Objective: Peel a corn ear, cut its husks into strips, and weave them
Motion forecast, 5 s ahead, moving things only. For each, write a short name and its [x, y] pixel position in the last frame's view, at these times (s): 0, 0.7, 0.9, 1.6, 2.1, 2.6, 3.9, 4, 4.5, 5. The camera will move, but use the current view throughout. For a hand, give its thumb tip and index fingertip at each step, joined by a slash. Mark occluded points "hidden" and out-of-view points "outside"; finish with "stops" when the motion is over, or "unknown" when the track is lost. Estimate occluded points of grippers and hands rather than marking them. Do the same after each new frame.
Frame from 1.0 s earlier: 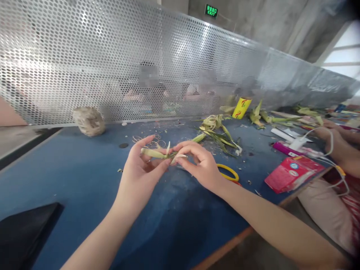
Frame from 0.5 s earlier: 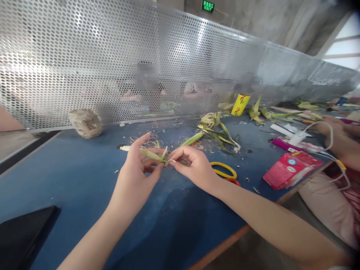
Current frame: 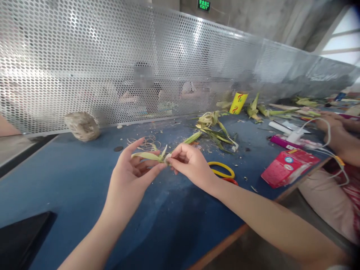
woven corn husk strips: [161, 158] [160, 160] [162, 160] [163, 160] [164, 160] [164, 160] [164, 164] [164, 163] [168, 163] [171, 164]
left hand: [165, 163]/[145, 140] [166, 166]/[150, 146] [166, 167]/[154, 149] [169, 167]/[149, 143] [169, 167]/[155, 143] [168, 164]/[156, 145] [171, 168]/[150, 145] [172, 169]/[149, 143] [171, 172]/[153, 141] [171, 168]/[154, 143]
right hand: [167, 161]/[173, 159] [169, 166]/[169, 152] [170, 167]/[163, 164] [166, 163]/[172, 162] [166, 169]/[172, 157] [162, 176]/[172, 170] [167, 169]/[171, 166] [167, 171]/[173, 169] [168, 171]/[175, 170] [168, 174]/[183, 166]

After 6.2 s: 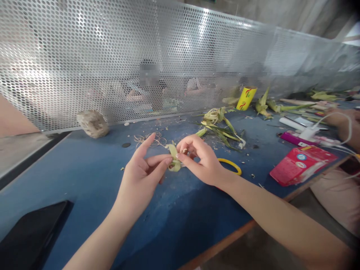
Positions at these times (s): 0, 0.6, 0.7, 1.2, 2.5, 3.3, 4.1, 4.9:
woven corn husk strips: [175, 160] [176, 157] [177, 159] [176, 165] [174, 166] [179, 167] [174, 176] [181, 175]
left hand: [175, 159]/[155, 135] [176, 161]/[156, 139] [177, 161]/[157, 139] [176, 161]/[157, 138] [172, 158]/[147, 135] [175, 162]/[151, 138] [173, 166]/[157, 134] [174, 160]/[151, 126]
right hand: [178, 157]/[182, 153] [178, 158]/[173, 140] [179, 157]/[175, 153] [178, 162]/[187, 167] [177, 162]/[164, 150] [173, 174]/[163, 162] [177, 171]/[164, 172] [178, 183]/[178, 186]

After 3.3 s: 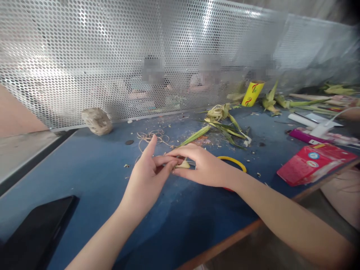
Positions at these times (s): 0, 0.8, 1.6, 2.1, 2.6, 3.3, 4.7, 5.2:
woven corn husk strips: [181, 165] [176, 174] [183, 173] [184, 175] [184, 173] [176, 165] stops
left hand: [177, 159]/[153, 135] [175, 163]/[159, 131] [175, 158]/[152, 123] [179, 165]/[170, 131] [181, 161]/[176, 136] [171, 156]/[159, 131] [170, 154]/[156, 136] [171, 156]/[156, 135]
right hand: [175, 172]/[165, 159] [179, 168]/[166, 169] [180, 181]/[180, 184] [176, 174]/[176, 174] [176, 165]/[179, 164] [183, 147]/[173, 146] [179, 170]/[171, 162] [178, 171]/[173, 165]

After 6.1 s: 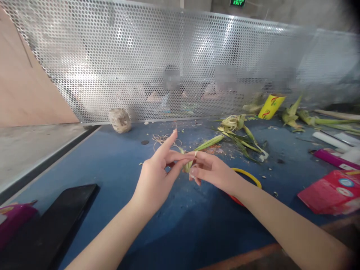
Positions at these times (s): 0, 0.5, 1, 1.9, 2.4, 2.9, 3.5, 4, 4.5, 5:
woven corn husk strips: [188, 165] [191, 167] [191, 173] [192, 166] [198, 163] [199, 158] [198, 161] [193, 158] stops
left hand: [187, 160]/[178, 132] [186, 163]/[181, 134] [193, 165]/[186, 137] [188, 157]/[176, 134] [192, 165]/[183, 138] [190, 162]/[186, 138] [190, 165]/[186, 140] [190, 159]/[179, 133] [182, 166]/[192, 144] [203, 175]/[206, 183]
right hand: [187, 169]/[181, 162] [190, 162]/[188, 169] [189, 173]/[192, 174] [194, 156]/[193, 173] [197, 157]/[192, 159] [203, 154]/[203, 154] [198, 156]/[186, 154] [195, 160]/[193, 155] [196, 159]/[196, 159] [199, 155]/[198, 155]

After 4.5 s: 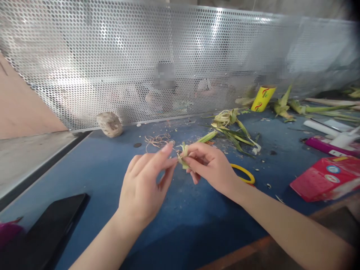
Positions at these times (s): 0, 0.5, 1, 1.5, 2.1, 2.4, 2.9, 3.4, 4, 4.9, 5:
woven corn husk strips: [183, 158] [182, 160] [182, 161] [181, 164] [179, 164] [176, 163] [176, 157] [177, 170] [183, 174] [179, 178] [179, 180]
left hand: [170, 168]/[175, 146] [190, 177]/[192, 186] [174, 175]/[162, 138] [178, 161]/[156, 132] [176, 160]/[153, 133] [170, 154]/[152, 129] [166, 152]/[148, 128] [175, 160]/[162, 135] [182, 160]/[171, 140] [179, 167]/[175, 155] [180, 168]/[173, 153]
right hand: [184, 161]/[184, 160] [186, 156]/[185, 156] [183, 164]/[179, 158] [181, 170]/[183, 162] [177, 173]/[179, 172] [180, 174]/[173, 154] [191, 163]/[180, 150] [183, 166]/[185, 162] [187, 170]/[199, 176] [187, 178]/[189, 181] [186, 179]/[190, 183]

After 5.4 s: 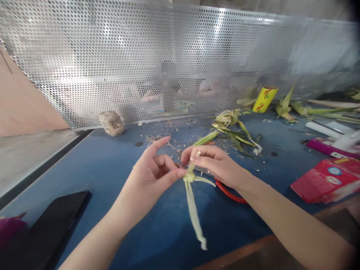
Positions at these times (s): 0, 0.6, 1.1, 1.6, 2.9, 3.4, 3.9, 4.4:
woven corn husk strips: [189, 176] [195, 176] [180, 163] [181, 164] [183, 161] [181, 159] [180, 159] [184, 169]
left hand: [187, 168]/[172, 140] [188, 172]/[175, 164] [173, 160]/[162, 149] [175, 165]/[168, 157] [177, 166]/[171, 156] [177, 166]/[174, 159] [176, 162]/[170, 153] [178, 163]/[171, 148]
right hand: [188, 159]/[193, 169] [185, 161]/[195, 166] [186, 156]/[192, 157] [179, 176]/[185, 166] [184, 166]/[185, 163] [192, 161]/[192, 161] [188, 161]/[184, 160] [188, 164]/[188, 167]

